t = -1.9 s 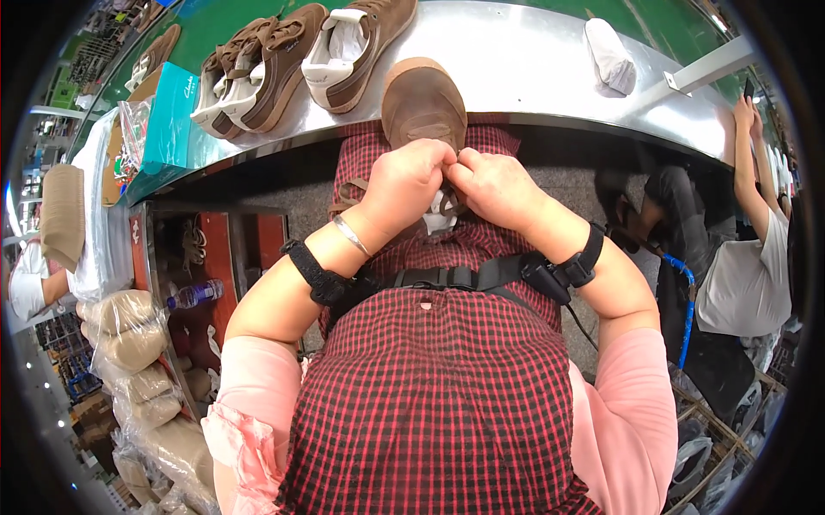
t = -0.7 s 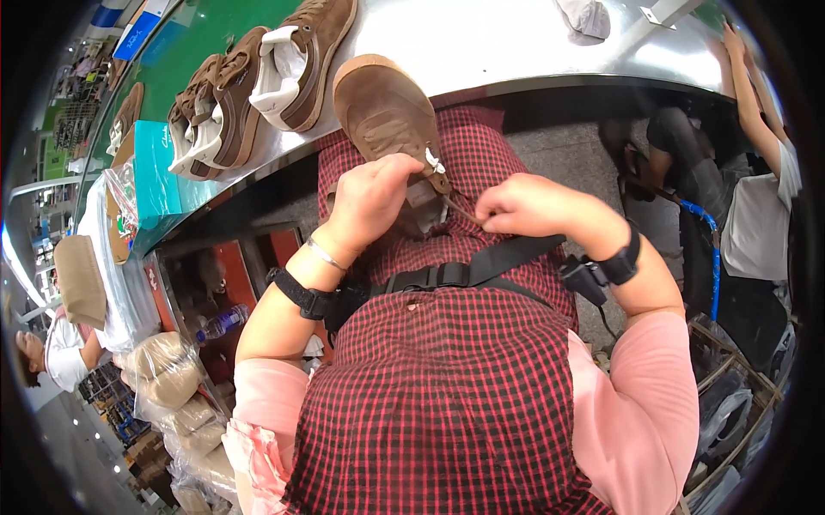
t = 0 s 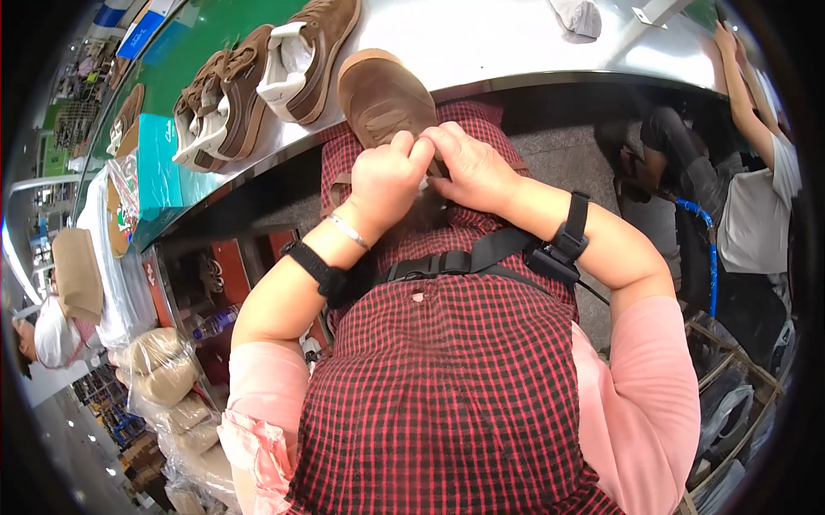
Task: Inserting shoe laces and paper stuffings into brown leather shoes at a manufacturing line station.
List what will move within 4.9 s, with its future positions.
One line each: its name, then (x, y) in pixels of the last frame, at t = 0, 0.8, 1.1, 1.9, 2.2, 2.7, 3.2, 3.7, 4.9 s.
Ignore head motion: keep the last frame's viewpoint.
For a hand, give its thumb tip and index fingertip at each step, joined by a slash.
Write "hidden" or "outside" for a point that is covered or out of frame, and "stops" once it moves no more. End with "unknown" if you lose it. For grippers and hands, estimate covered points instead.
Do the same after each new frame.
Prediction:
brown flat shoelace: (414, 136) (431, 152) (441, 151) (458, 150) (449, 164) (429, 168) (412, 165) (406, 167) (415, 159)
left hand: (419, 159)/(424, 146) (419, 141)/(424, 138) (412, 141)/(417, 135) (383, 183)/(377, 179) (401, 175)/(380, 164) (398, 192)/(382, 186) (382, 202)/(374, 197) (369, 217)/(363, 219) (397, 178)/(389, 151)
right hand: (436, 172)/(429, 136) (442, 174)/(454, 165) (435, 165)/(439, 157) (602, 182)/(608, 183) (605, 177)/(612, 176) (549, 162)/(550, 150) (460, 185)/(459, 177) (475, 201)/(467, 195) (450, 186)/(444, 167)

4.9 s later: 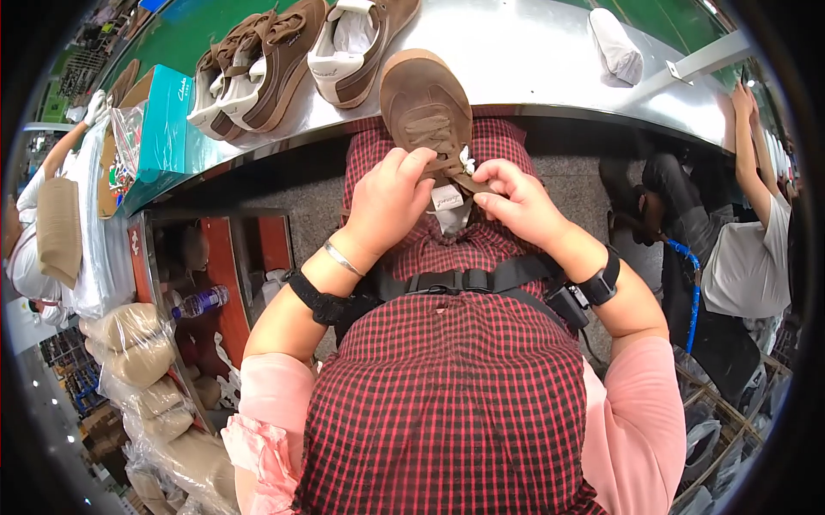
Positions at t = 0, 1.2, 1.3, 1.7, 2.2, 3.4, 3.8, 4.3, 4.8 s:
brown leather sneaker: (431, 136) (423, 146) (431, 141) (431, 137) (433, 145) (428, 130) (456, 25) (469, 47) (460, 51)
brown flat shoelace: (449, 167) (449, 196) (442, 182) (449, 265) (447, 187) (434, 143) (452, 46) (479, 38) (462, 27)
left hand: (428, 184)/(427, 156) (465, 250)/(466, 274) (506, 235)/(516, 234) (456, 432)/(478, 412) (466, 246)/(460, 245) (483, 217)/(478, 204) (503, 119)/(489, 110) (447, 66)/(452, 32) (440, 59)/(453, 44)
right hand: (477, 201)/(473, 180) (505, 330)/(483, 327) (438, 367)/(414, 362) (453, 253)/(429, 233) (459, 281)/(457, 272) (452, 205)/(444, 194) (476, 65)/(462, 49) (502, 38)/(502, 24) (485, 58)/(477, 36)

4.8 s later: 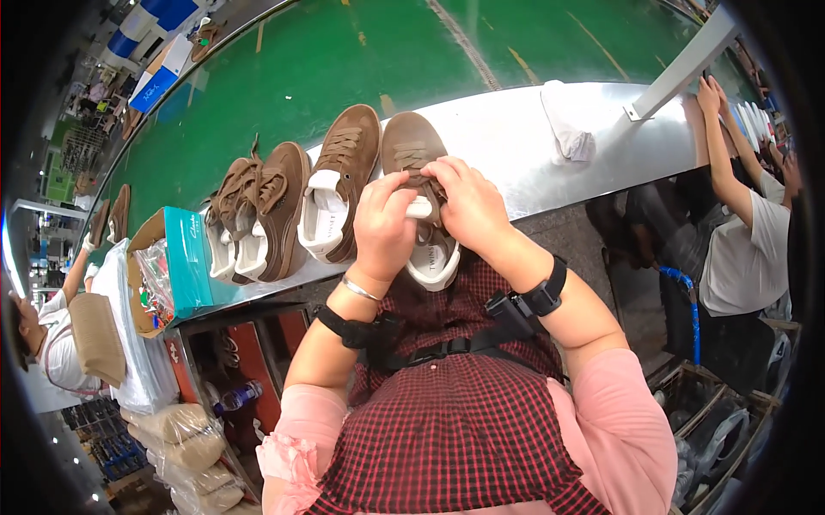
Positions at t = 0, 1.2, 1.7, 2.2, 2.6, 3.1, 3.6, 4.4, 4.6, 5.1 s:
brown leather sneaker: (420, 196) (422, 242) (427, 265) (429, 257) (429, 258) (430, 265) (425, 274) (426, 270) (423, 265) (428, 270)
brown flat shoelace: (419, 170) (429, 246) (432, 281) (439, 295) (439, 300) (427, 305) (417, 319) (431, 293) (426, 283) (435, 296)
left hand: (405, 208)/(412, 195) (425, 292)/(430, 289) (415, 334)/(410, 319) (427, 326)/(404, 315) (418, 323)/(403, 315) (438, 383)/(422, 381) (360, 357)/(352, 353) (410, 305)/(405, 274) stops
right hand: (443, 193)/(434, 174) (458, 271)/(448, 245) (478, 317)/(466, 279) (472, 357)/(460, 358) (469, 359)/(458, 360) (442, 277)/(434, 269) (466, 332)/(460, 325) (455, 340)/(453, 336) (436, 332)/(433, 326) (454, 331)/(456, 329)

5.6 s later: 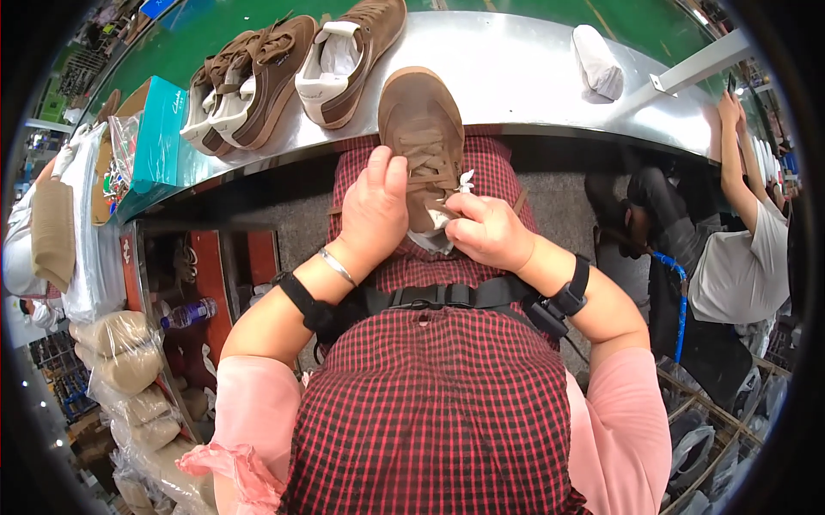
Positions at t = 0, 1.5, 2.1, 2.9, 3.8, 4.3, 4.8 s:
brown leather sneaker: (424, 154) (432, 173) (441, 150) (432, 152) (455, 60) (448, 68) (448, 74)
brown flat shoelace: (432, 184) (413, 234) (400, 217) (432, 151) (451, 53) (442, 52) (450, 54)
left hand: (395, 193)/(399, 159) (372, 156)/(391, 166) (230, 199)/(279, 190) (452, 264)/(455, 253) (474, 140)/(473, 121) (425, 115)/(436, 80) (430, 76)/(437, 58)
right hand: (453, 234)/(458, 231) (403, 281)/(420, 278) (462, 242)/(458, 232) (438, 214)/(431, 195) (454, 122)/(441, 103) (481, 73)/(482, 64) (460, 101)/(470, 47)

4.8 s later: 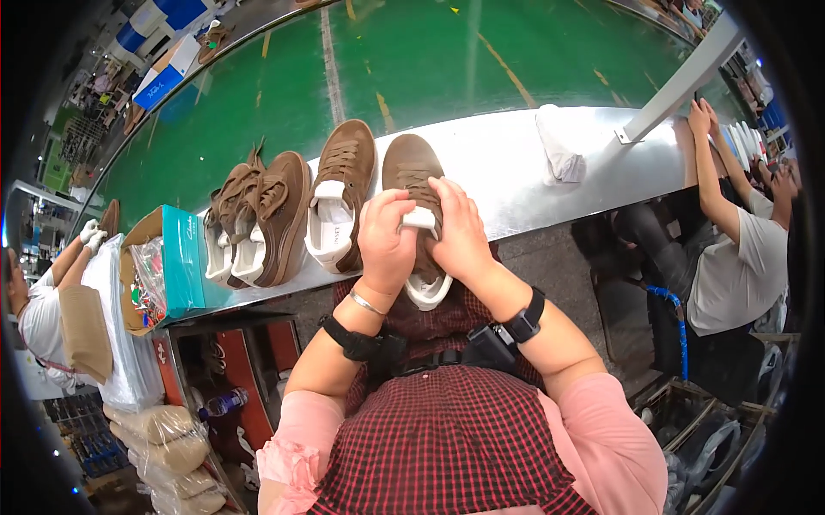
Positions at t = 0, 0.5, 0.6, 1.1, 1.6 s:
brown leather sneaker: (418, 216) (401, 215) (401, 216) (408, 214) (418, 216)
white paper stuffing roll: (559, 145) (559, 145) (559, 145) (559, 145) (537, 152)
left hand: (404, 219)/(406, 205) (464, 283)/(440, 268) (471, 266)/(444, 243) (398, 261)/(391, 235) (423, 221)/(429, 200)
right hand: (434, 230)/(434, 180) (429, 232)/(428, 201) (432, 228)/(427, 208) (561, 169)/(578, 146) (538, 178)/(563, 159)

